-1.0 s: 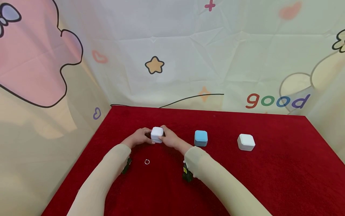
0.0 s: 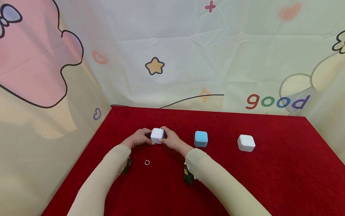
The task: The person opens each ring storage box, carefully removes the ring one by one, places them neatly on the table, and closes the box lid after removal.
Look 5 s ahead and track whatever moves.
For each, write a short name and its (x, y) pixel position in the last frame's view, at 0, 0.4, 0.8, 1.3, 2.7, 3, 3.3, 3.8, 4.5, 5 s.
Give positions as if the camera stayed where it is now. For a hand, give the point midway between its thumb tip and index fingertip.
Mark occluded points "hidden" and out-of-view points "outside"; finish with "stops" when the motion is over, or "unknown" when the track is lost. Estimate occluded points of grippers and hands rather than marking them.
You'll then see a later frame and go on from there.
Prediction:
left hand: (158, 136) (158, 135) (158, 135) (159, 135) (152, 134) (153, 133) (160, 133) (175, 132) (190, 131) (194, 132)
right hand: (162, 133) (162, 133) (162, 131) (162, 131) (172, 137) (178, 138) (184, 140) (197, 133) (206, 130) (208, 130)

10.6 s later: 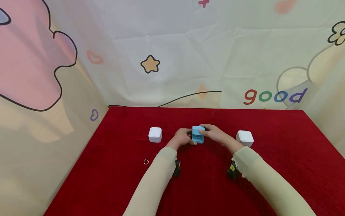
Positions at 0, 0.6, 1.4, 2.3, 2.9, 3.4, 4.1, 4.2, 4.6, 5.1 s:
right hand: (199, 127) (200, 125) (200, 124) (200, 122) (201, 123) (205, 121) (207, 127) (206, 128) (202, 132) (201, 133)

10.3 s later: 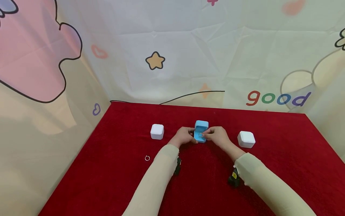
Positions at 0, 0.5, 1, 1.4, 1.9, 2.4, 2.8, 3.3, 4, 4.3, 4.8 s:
thin metal ring: (201, 134) (201, 133) (201, 131) (201, 132) (203, 131) (204, 135) (205, 141) (206, 144) (205, 148) (205, 150) (204, 154)
right hand: (203, 134) (203, 132) (203, 131) (204, 131) (205, 131) (205, 133) (206, 138) (207, 142) (206, 145) (206, 147) (205, 151)

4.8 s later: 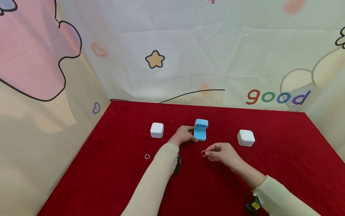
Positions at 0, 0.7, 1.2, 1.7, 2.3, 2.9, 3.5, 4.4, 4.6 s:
thin metal ring: (204, 153) (201, 157) (199, 160) stops
right hand: (204, 150) (202, 154) (200, 156) (200, 157) (200, 158) (200, 157) (200, 157) (200, 154) (201, 153)

